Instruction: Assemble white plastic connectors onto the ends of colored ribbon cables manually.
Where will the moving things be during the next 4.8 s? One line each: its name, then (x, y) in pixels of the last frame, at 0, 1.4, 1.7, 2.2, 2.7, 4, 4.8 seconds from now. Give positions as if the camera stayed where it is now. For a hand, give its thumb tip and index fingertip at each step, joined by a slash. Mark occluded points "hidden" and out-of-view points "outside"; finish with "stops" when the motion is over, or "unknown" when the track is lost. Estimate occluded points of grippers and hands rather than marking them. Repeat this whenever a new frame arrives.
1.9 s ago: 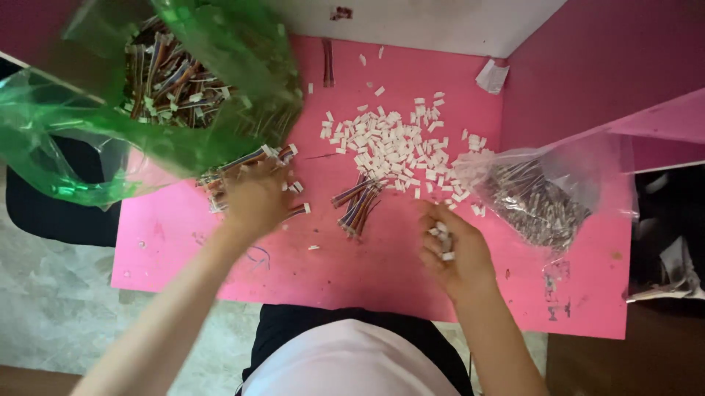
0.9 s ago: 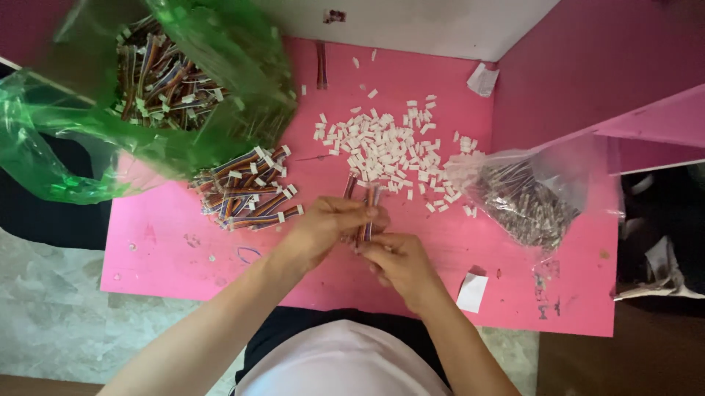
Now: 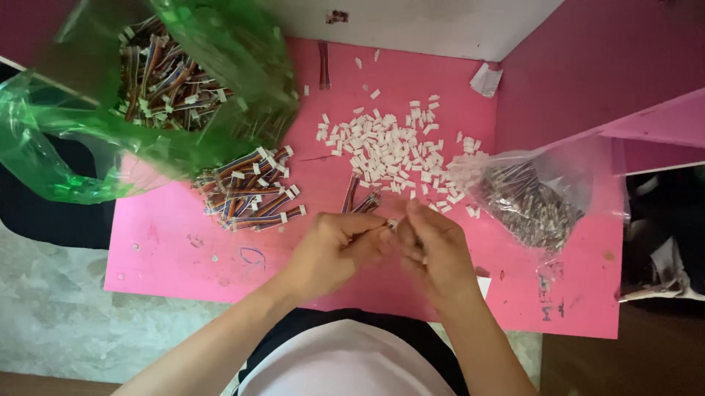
colored ribbon cable: (380, 228) (347, 260) (348, 261) (350, 258) (370, 244) (369, 256) (369, 246)
handful of white plastic connectors: hidden (431, 272) (434, 271) (433, 272) (427, 247) stops
left hand: (381, 235)/(388, 242) (374, 258)/(370, 273) (375, 257)/(370, 274) (375, 254)/(369, 270) (376, 251)/(373, 261) (384, 263)/(381, 273) (375, 246)/(377, 261)
right hand: (418, 211)/(413, 232) (402, 251)/(390, 242) (406, 251)/(392, 243) (404, 252)/(390, 243) (401, 250)/(390, 240) (414, 258)/(404, 249) (394, 252)/(386, 246)

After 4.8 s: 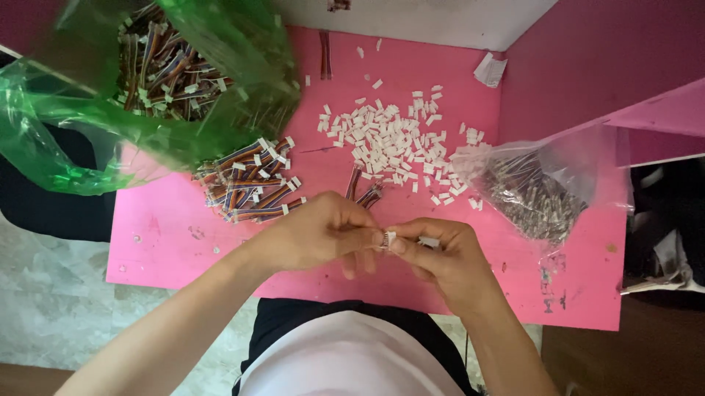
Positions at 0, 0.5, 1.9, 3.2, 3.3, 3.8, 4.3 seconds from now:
colored ribbon cable: (372, 239) (377, 238) (369, 239) (362, 226) stops
left hand: (380, 239)/(381, 253) (377, 234)/(381, 247) (371, 240)/(365, 241) (365, 235)/(362, 227) (361, 244)/(356, 233) (365, 239)/(356, 237) (362, 231)/(362, 228)
right hand: (397, 245)/(389, 238) (401, 241)/(392, 234) (389, 239)/(382, 233) (401, 232)/(392, 223) stops

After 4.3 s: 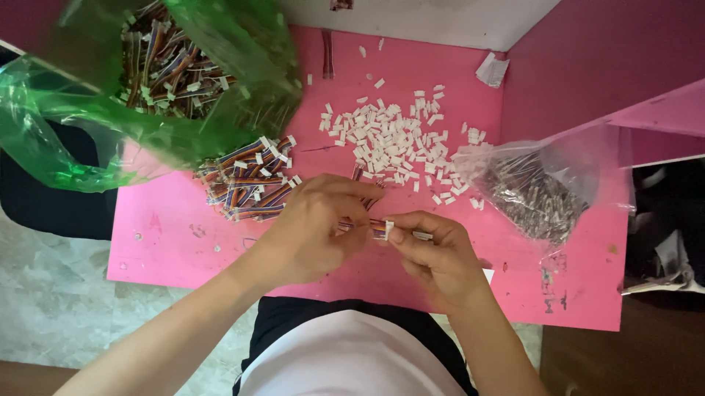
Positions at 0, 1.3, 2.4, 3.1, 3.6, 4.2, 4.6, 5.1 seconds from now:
white plastic connector: (389, 230) (382, 221) (388, 222) (385, 223) (384, 225) (380, 234) (373, 231) (365, 234)
handful of white plastic connectors: (422, 235) (412, 235) (423, 263) (420, 235) (420, 235) (415, 238) (406, 236) (398, 241)
left hand: (362, 232)/(362, 230) (367, 225)/(371, 218) (361, 234)/(364, 220) (365, 237)/(370, 223) (363, 240)/(367, 224) (362, 237)/(356, 234) stops
right hand: (400, 236)/(390, 224) (385, 230)/(381, 222) (398, 226)/(387, 218) (391, 230)/(384, 219) (391, 233)/(384, 220) (387, 241)/(381, 230) (381, 236)/(372, 225) (371, 238)/(366, 232)

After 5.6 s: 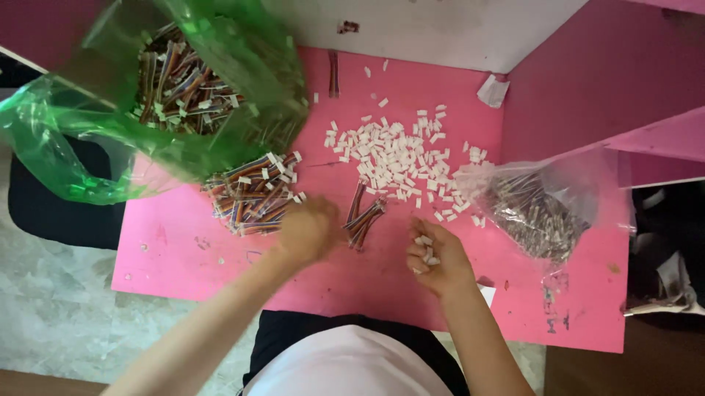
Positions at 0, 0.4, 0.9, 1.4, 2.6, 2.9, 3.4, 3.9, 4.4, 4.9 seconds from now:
colored ribbon cable: hidden (361, 226) (384, 232) (375, 253) (353, 258) (345, 269) (352, 270) (349, 269) (373, 260) (377, 246)
white plastic connector: hidden hidden hidden hidden (398, 250) (384, 246) (389, 259) (392, 266) (389, 263) (390, 244)
handful of white plastic connectors: (426, 250) (381, 260) hidden hidden (418, 272) (416, 275) (423, 280) (429, 279) (422, 260) (422, 253)
left hand: (341, 230)/(328, 216) (362, 234)/(355, 230) (385, 234)/(394, 239) (387, 229)/(398, 235) (372, 236)/(384, 241) (367, 252)/(380, 259) (376, 264)/(385, 273) (373, 267)/(370, 278) (378, 268)/(371, 273) (377, 254)/(374, 267)
right hand: (425, 222)/(414, 224) (377, 232)/(369, 245) (382, 268)/(379, 271) (421, 246)/(411, 244) (408, 244)/(393, 229) (407, 244)/(390, 233) (402, 267)/(386, 256) (404, 267)/(392, 256) (404, 264)/(395, 255) (392, 250)/(393, 243)

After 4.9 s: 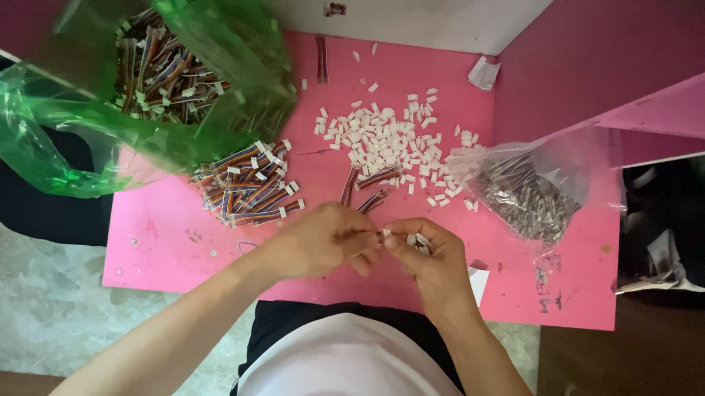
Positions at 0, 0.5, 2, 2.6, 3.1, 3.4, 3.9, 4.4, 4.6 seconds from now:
colored ribbon cable: (373, 236) (362, 237) (374, 227) (374, 233) (324, 211) (293, 198) stops
colored ribbon cable: (348, 187) (348, 187) (348, 187) (348, 187) (348, 187) (350, 188) (371, 197) (364, 234) (370, 251)
white plastic connector: (387, 234) (379, 237) (385, 226) (381, 232) (330, 197) (298, 175) stops
handful of white plastic connectors: (419, 242) (409, 244) (411, 236) (406, 240) (419, 258) (410, 251) hidden hidden hidden
left hand: (374, 244)/(371, 258) (359, 249)/(357, 258) (363, 241)/(368, 221) (362, 244)/(369, 223) (292, 196)/(293, 191) (351, 199)/(335, 197) (367, 221)/(376, 221) (370, 203)/(384, 204) (385, 225)/(392, 233)
right hand: (389, 240)/(390, 233) (385, 246)/(381, 235) (390, 237)/(386, 224) (385, 239)/(380, 229) (413, 231)/(405, 231) (399, 228)/(393, 228) (374, 230)/(375, 243) (406, 227)/(392, 225) (396, 211)/(386, 206)

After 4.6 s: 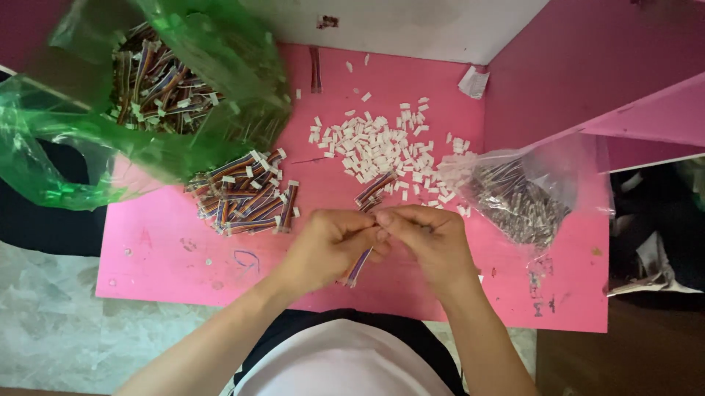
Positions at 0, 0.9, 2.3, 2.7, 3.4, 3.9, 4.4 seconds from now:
colored ribbon cable: (361, 256) (368, 227) (338, 263) (340, 262) (338, 264) (357, 252) (357, 244)
left hand: (379, 233)/(386, 240) (367, 235)/(381, 237) (362, 262)/(359, 275) (362, 263)/(359, 276) (358, 265)/(358, 275) (362, 263)/(355, 271) (356, 255)/(351, 267)
right hand: (389, 218)/(380, 213) (394, 223)/(380, 221) (398, 254)/(385, 246) (397, 256)/(383, 246) (395, 258)/(381, 250) (392, 258)/(380, 248) (377, 256)/(375, 246)

